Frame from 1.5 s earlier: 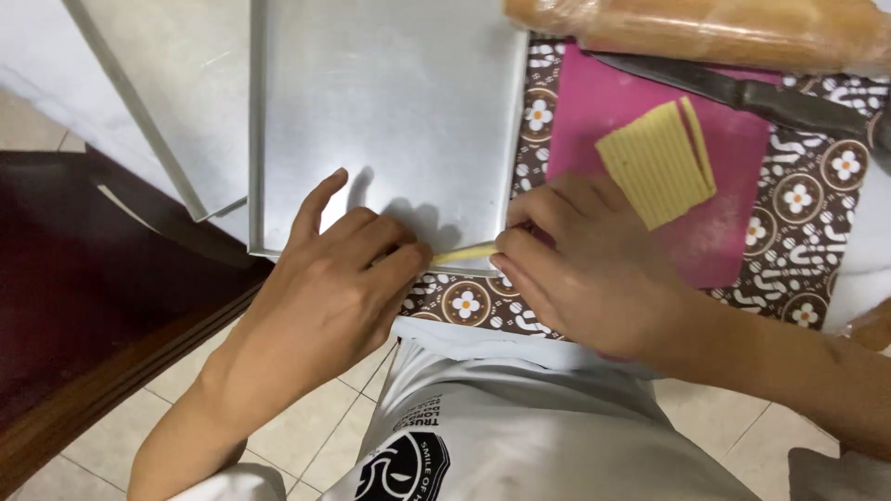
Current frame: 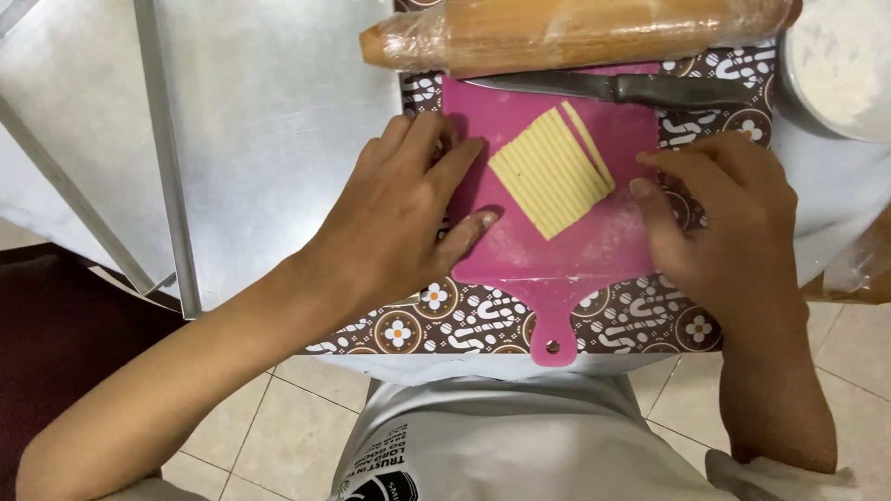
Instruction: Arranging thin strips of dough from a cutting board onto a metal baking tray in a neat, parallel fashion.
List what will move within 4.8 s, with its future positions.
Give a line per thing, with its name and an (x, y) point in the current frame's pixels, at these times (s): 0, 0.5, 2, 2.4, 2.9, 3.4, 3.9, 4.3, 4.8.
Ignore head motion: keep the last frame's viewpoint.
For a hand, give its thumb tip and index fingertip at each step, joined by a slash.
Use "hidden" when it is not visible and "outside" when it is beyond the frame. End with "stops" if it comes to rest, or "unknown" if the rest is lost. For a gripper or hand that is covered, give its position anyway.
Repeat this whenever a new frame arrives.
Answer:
thin yellow dough strip: (521, 199) (521, 199) (522, 198) (524, 203) (498, 252) (446, 264) (357, 285) stops
left hand: (497, 215)/(481, 142) (508, 233)/(503, 149) (488, 172)/(490, 165) (430, 197)/(457, 225) (396, 272)/(438, 282) (386, 276)/(383, 283) (311, 292)/(313, 291) (310, 293)/(313, 292) (332, 298)/(346, 280)
right hand: (641, 176)/(643, 159) (649, 175)/(649, 174) (643, 182)/(640, 180) (636, 186)/(636, 181) (531, 266)/(541, 231) (500, 258)/(507, 259) (408, 283)/(413, 279) (414, 288)/(418, 277) (413, 287)/(414, 281)

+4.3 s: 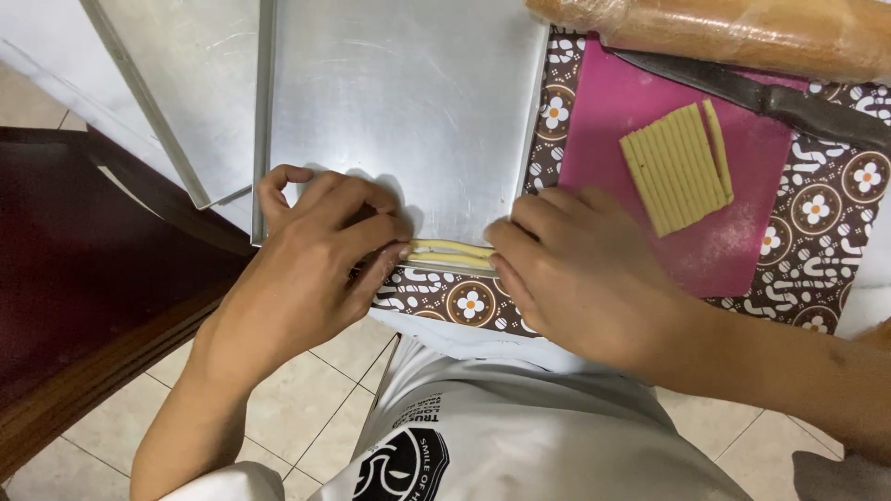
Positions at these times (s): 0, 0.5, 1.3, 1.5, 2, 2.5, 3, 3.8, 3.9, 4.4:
thin yellow dough strip: (642, 186) (642, 186) (642, 186) (642, 186) (642, 186) (640, 186) (638, 188) (614, 211) (613, 224) (569, 238)
left hand: (403, 244)/(405, 245) (422, 255)/(442, 239) (491, 245)/(495, 227) (612, 205)/(595, 171) (646, 205)/(649, 133) (635, 186)/(640, 155) (639, 152)/(645, 140) (540, 217)/(573, 244) (547, 231)/(573, 262) (502, 242)/(537, 252)
right hand: (499, 261)/(505, 250) (498, 261)/(498, 254) (634, 227)/(635, 224) (715, 194)/(725, 170) (760, 172)/(753, 163) (757, 176)/(750, 172) (749, 181)/(743, 187) (645, 233)/(653, 195) (635, 242)/(643, 209) (620, 248)/(628, 240)

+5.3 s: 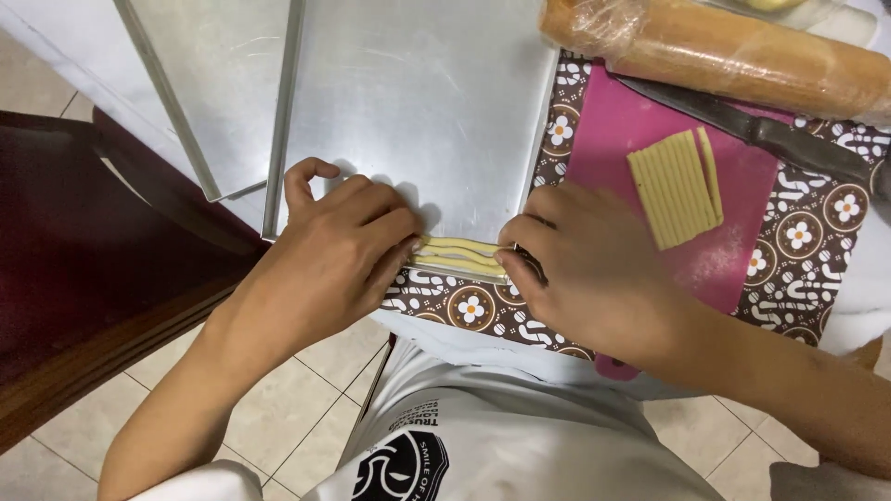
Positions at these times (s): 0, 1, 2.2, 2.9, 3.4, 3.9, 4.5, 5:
thin yellow dough strip: (647, 202) (647, 202) (647, 202) (641, 203) (635, 203) (628, 206) (629, 207) (593, 237)
left hand: (411, 238)/(410, 243) (598, 207)/(613, 151) (637, 234)/(654, 156) (646, 180)/(646, 164) (650, 171)/(653, 158) (640, 181)/(646, 165) (609, 185)/(621, 201) (566, 224)/(574, 246)
right hand: (501, 251)/(507, 250) (733, 201)/(745, 168) (740, 196)/(741, 178) (742, 196)/(741, 185) (743, 197)/(741, 186) (741, 197)/(740, 187) (723, 203)/(726, 199) (642, 251)/(653, 234)

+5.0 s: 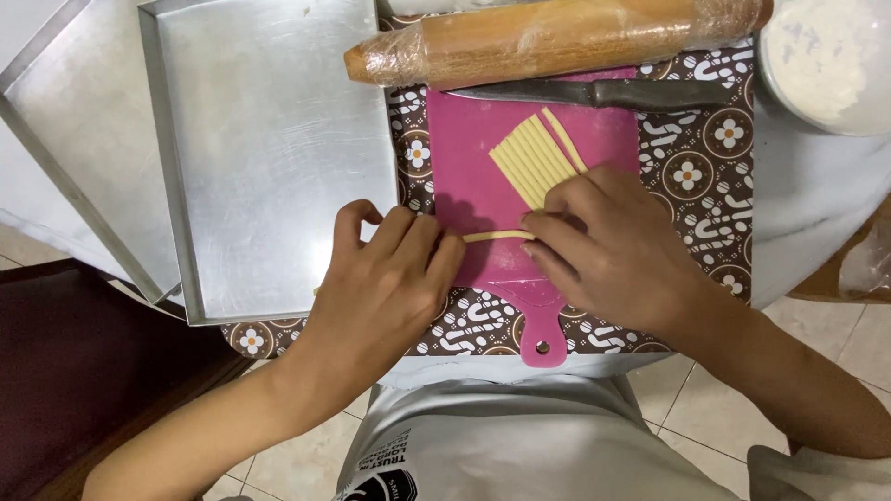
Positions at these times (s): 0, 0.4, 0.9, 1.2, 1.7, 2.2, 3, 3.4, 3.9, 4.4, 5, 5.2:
thin yellow dough strip: (496, 235) (472, 251) (377, 268) (380, 267) (385, 266) (385, 266) hidden hidden hidden hidden hidden hidden
left hand: (419, 241)/(433, 258) (377, 265)/(411, 264) (291, 281)/(295, 283) (301, 283)/(300, 281) (292, 287)/(315, 269) (335, 265)/(342, 244) (493, 200)/(495, 147) (496, 205)/(494, 151) (492, 182)/(491, 150) (493, 154)/(488, 157) (497, 164)/(493, 151) (501, 158)/(504, 148)
right hand: (523, 240)/(526, 221) (501, 253)/(507, 249) (391, 268)/(396, 266) (387, 267)/(395, 268) (421, 261)/(421, 284) (604, 159)/(597, 137) (623, 154)/(624, 142) (627, 152)/(624, 145) (627, 154)/(621, 147) stops

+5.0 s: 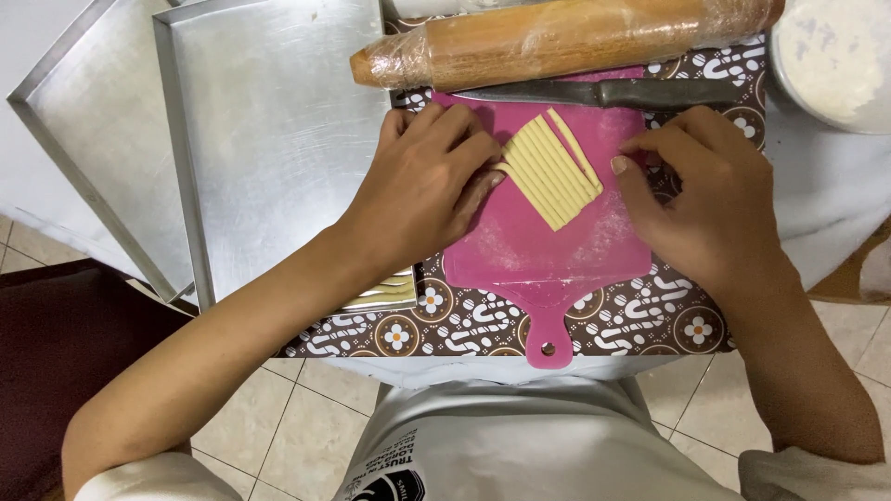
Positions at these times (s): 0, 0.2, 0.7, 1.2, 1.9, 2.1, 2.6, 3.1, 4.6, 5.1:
thin yellow dough strip: (528, 193) (528, 194) (529, 196) (529, 196) (528, 197) (529, 197) (532, 200) (537, 205) (511, 237) (509, 238)
left hand: (501, 167)/(497, 154) (504, 161)/(507, 151) (502, 173)/(497, 165) (507, 171)/(508, 158) (506, 199)/(486, 206) (509, 193)/(501, 176) (514, 187)/(518, 164) (488, 193)/(518, 178) (456, 251)/(465, 255) (433, 252)/(457, 253)
right hand: (628, 159)/(625, 150) (627, 160)/(625, 148) (627, 160)/(627, 149) (628, 160)/(627, 150) (627, 159)/(627, 148) (628, 160)/(627, 150) (630, 159)/(629, 149) (630, 160)/(630, 152) (542, 232)/(543, 222) (547, 234)/(551, 223)

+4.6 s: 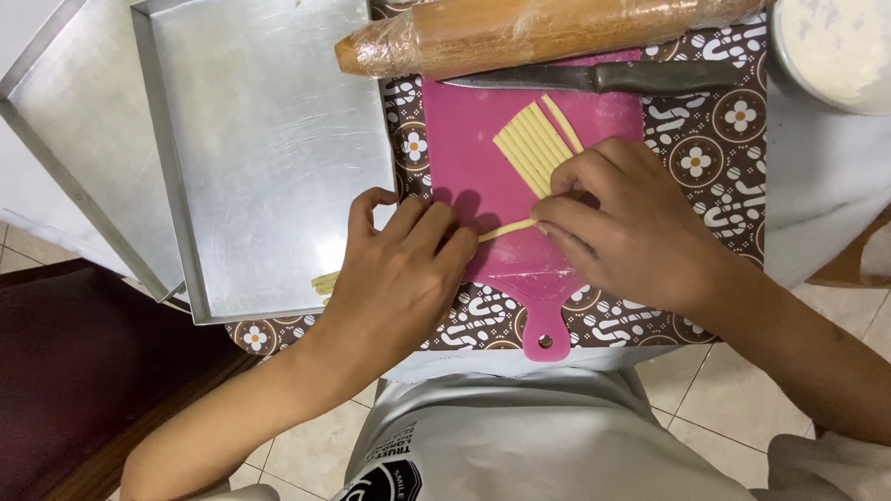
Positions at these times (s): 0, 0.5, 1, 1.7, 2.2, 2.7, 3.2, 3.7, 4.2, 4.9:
thin yellow dough strip: (507, 228) (504, 230) (390, 257) (339, 267) (357, 260) hidden hidden hidden hidden hidden
left hand: (450, 244)/(460, 247) (427, 246)/(451, 245) (342, 261)/(337, 262) (302, 272)/(304, 269) (336, 243)/(334, 226) (493, 183)/(495, 130) (502, 186)/(500, 139) (497, 146)/(489, 147) (499, 170)/(489, 164) (505, 165)/(492, 161)
right hand: (538, 222)/(540, 212) (544, 224)/(548, 213) (438, 251)/(443, 252) (394, 255)/(410, 263) (506, 200)/(501, 182) (612, 121)/(609, 108) (618, 121)/(610, 126) (617, 127)/(612, 128) (605, 129)/(609, 131) (610, 133)/(608, 131)

